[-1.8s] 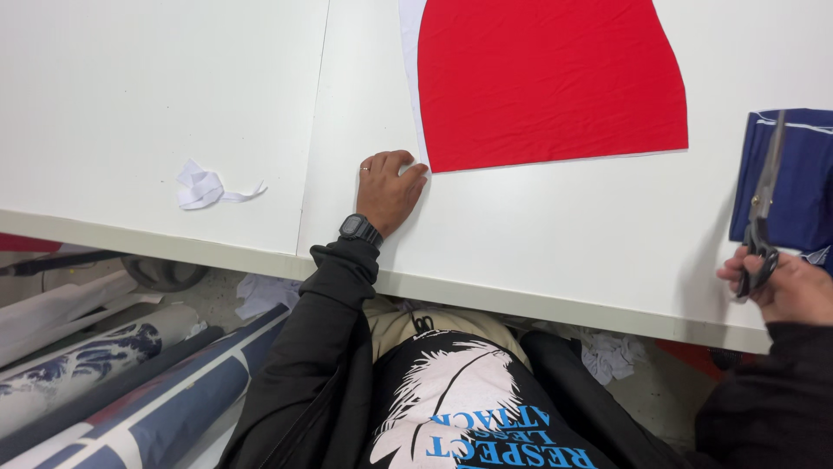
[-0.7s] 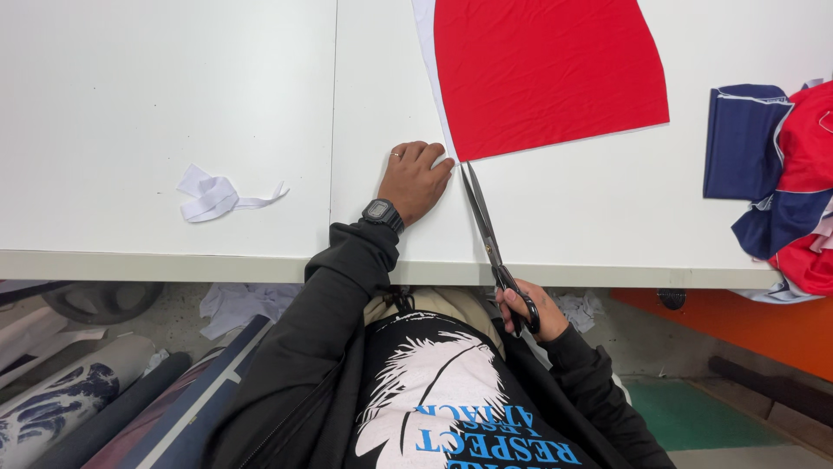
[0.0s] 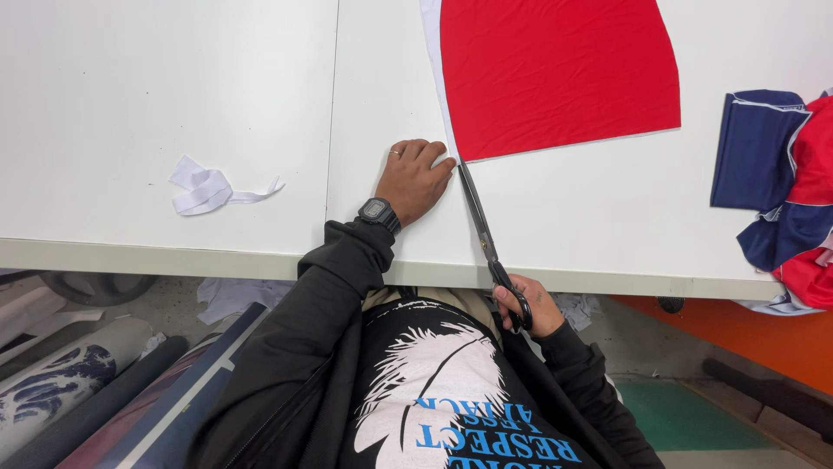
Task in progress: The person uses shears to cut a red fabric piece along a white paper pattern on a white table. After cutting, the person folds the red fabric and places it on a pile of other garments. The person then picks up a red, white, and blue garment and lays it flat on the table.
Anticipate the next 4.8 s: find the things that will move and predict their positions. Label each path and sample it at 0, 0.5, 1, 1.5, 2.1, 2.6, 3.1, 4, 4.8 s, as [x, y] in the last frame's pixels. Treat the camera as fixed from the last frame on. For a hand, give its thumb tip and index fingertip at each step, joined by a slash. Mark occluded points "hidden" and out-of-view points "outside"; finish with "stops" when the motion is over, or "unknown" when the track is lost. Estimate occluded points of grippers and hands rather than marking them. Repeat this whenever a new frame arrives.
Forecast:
black-handled shears: [489, 250] [486, 248] [486, 248] [481, 241] [477, 237] [477, 238] [478, 255] [477, 246] [478, 240]
left hand: [445, 174]/[449, 162] [446, 174]/[449, 162] [445, 174]/[449, 161] [446, 175]/[449, 163] [446, 177]/[450, 165] [449, 175]/[448, 166] [434, 138]/[430, 126] [452, 158]/[449, 153] [453, 160]/[450, 152]
right hand: [495, 285]/[498, 300] [493, 287]/[494, 300] [488, 286]/[494, 301] [482, 277]/[488, 296] [480, 273]/[487, 296] [482, 273]/[482, 292] [481, 293]/[479, 310] [476, 286]/[479, 303] [476, 277]/[480, 294]

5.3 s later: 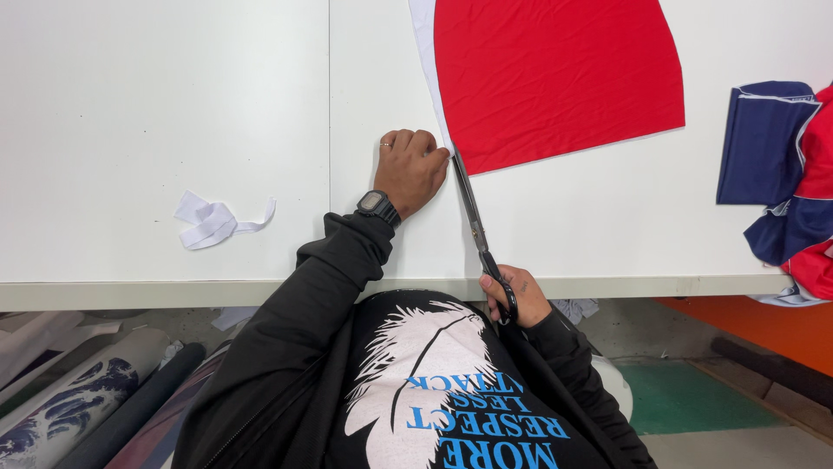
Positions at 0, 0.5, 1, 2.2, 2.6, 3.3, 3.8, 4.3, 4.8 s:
black-handled shears: [480, 238] [482, 237] [482, 232] [478, 226] [476, 223] [476, 218] [477, 213] stops
left hand: [443, 161]/[443, 158] [442, 160]/[442, 158] [438, 160]/[434, 161] [435, 163]/[431, 162] [434, 163]/[431, 161] [426, 164]/[422, 162] [422, 164]/[420, 161] [422, 164]/[420, 161] [411, 161]/[408, 160]
right hand: [480, 274]/[489, 293] [481, 274]/[491, 291] [484, 268]/[491, 289] [480, 260]/[488, 282] [475, 260]/[482, 279] [477, 252]/[485, 274] [481, 247]/[488, 271] [475, 245]/[483, 268] [476, 243]/[481, 269]

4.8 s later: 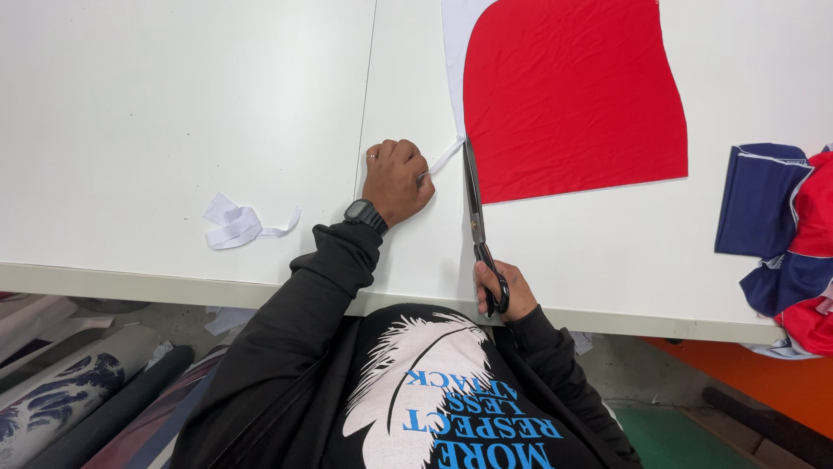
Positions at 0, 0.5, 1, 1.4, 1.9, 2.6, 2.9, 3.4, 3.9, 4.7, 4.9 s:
black-handled shears: [478, 228] [475, 224] [476, 219] [476, 218] [478, 216] [478, 211] [476, 209] [475, 207] [474, 201] [510, 171] [517, 169]
red fabric piece: [573, 98] [573, 98] [573, 98] [573, 98] [573, 98] [573, 98] [573, 98] [573, 98] [573, 98] [578, 123] [583, 113]
left hand: [423, 177]/[419, 176] [423, 177]/[420, 176] [423, 178]/[419, 175] [423, 178]/[419, 175] [423, 180]/[420, 176] [426, 181]/[424, 179] [425, 181]/[424, 179] [421, 178]/[418, 176] [421, 178]/[418, 178] [421, 143]/[422, 127] [422, 168]/[421, 158]
right hand: [478, 261]/[481, 287] [469, 258]/[475, 283] [472, 250]/[475, 276] [472, 249]/[475, 274] [479, 250]/[477, 277] [477, 241]/[476, 269] [472, 240]/[475, 267] [475, 238]/[473, 267] [468, 230]/[471, 259] [502, 206]/[534, 192] [513, 212]/[545, 198]

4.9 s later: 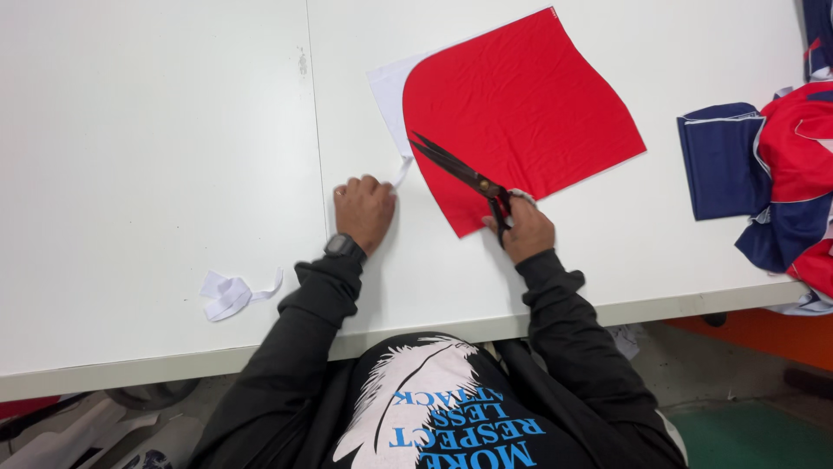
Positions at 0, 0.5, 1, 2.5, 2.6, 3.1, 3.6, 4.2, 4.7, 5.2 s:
black-handled shears: [479, 184] [483, 258] [470, 275] [456, 247] [456, 246] [451, 245] [445, 241] [480, 246] [495, 234] [457, 283]
red fabric piece: [521, 121] [513, 130] [513, 130] [513, 130] [513, 130] [513, 130] [513, 130] [513, 130] [510, 141] [508, 138]
white paper pattern: [391, 104] [383, 127] [382, 129] [383, 127] [383, 126] [382, 125] [384, 126] [379, 124] [381, 155] [383, 148]
left hand: [394, 202]/[391, 194] [416, 217]/[401, 203] [411, 201]/[401, 181] [410, 200]/[407, 180] [410, 200]/[408, 183] [410, 200]/[406, 184] [411, 201]/[407, 185] [360, 146]/[348, 130] [395, 239]/[396, 220] [399, 195]/[395, 178]
right hand: [486, 223]/[511, 203] [491, 310]/[497, 307] [481, 313]/[488, 324] [464, 279]/[474, 296] [462, 277]/[473, 295] [458, 276]/[467, 296] [448, 275]/[461, 295] [470, 292]/[493, 286] [487, 280]/[514, 263] [462, 319]/[468, 328]

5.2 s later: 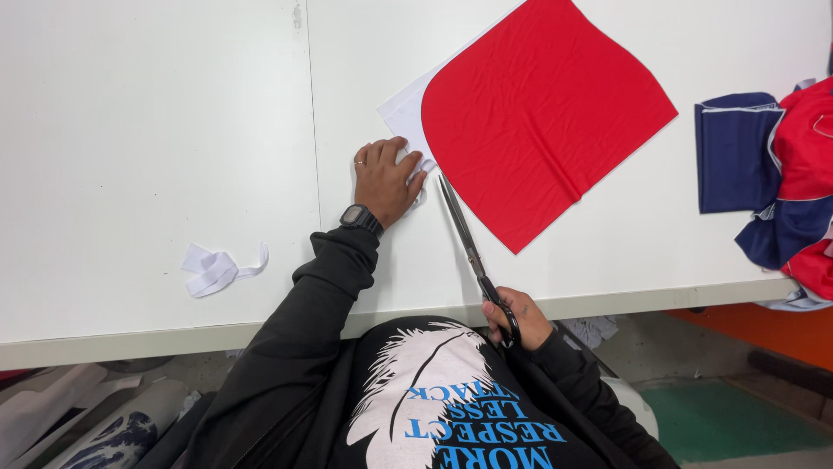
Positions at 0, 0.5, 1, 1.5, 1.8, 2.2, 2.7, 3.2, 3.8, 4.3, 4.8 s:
black-handled shears: [476, 264] [482, 246] [479, 236] [480, 235] [478, 233] [471, 228] [470, 228] [464, 225] [460, 223] [456, 217] [454, 216]
left hand: [421, 171]/[417, 153] [418, 169]/[417, 168] [419, 169]/[417, 167] [417, 168]/[416, 168] [414, 168]/[414, 168] stops
right hand: [482, 302]/[486, 311] [485, 280]/[494, 294] [484, 270]/[496, 284] [485, 269]/[498, 282] [485, 267]/[494, 282] [477, 260]/[485, 278] [473, 261]/[482, 277] [471, 255]/[479, 276] [465, 252]/[474, 274] [464, 248]/[468, 270] [460, 248]/[465, 271]

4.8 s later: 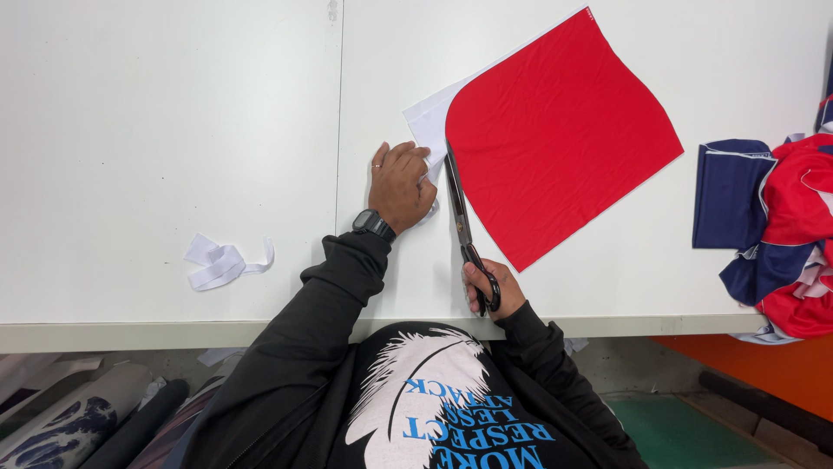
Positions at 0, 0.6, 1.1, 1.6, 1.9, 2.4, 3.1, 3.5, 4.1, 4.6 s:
black-handled shears: [463, 229] [512, 246] [521, 245] [497, 284] [479, 291] [479, 274] [480, 273] [476, 271] [468, 266] [466, 265]
red fabric piece: [560, 138] [560, 138] [564, 149] [566, 165] stops
white paper pattern: [427, 122] [427, 114] [424, 142] [431, 172] [435, 170] stops
left hand: [422, 181]/[423, 176] [396, 127]/[392, 121] [421, 193]/[426, 172] [438, 214]/[434, 192] [434, 207]/[433, 199] stops
right hand: [467, 261]/[468, 284] [494, 295]/[519, 281] [512, 283]/[540, 277] [498, 329]/[499, 331] [484, 328]/[486, 338] [481, 307]/[486, 322] [478, 305]/[487, 321] [477, 300]/[480, 318] [467, 301]/[470, 318] [467, 297]/[467, 317]

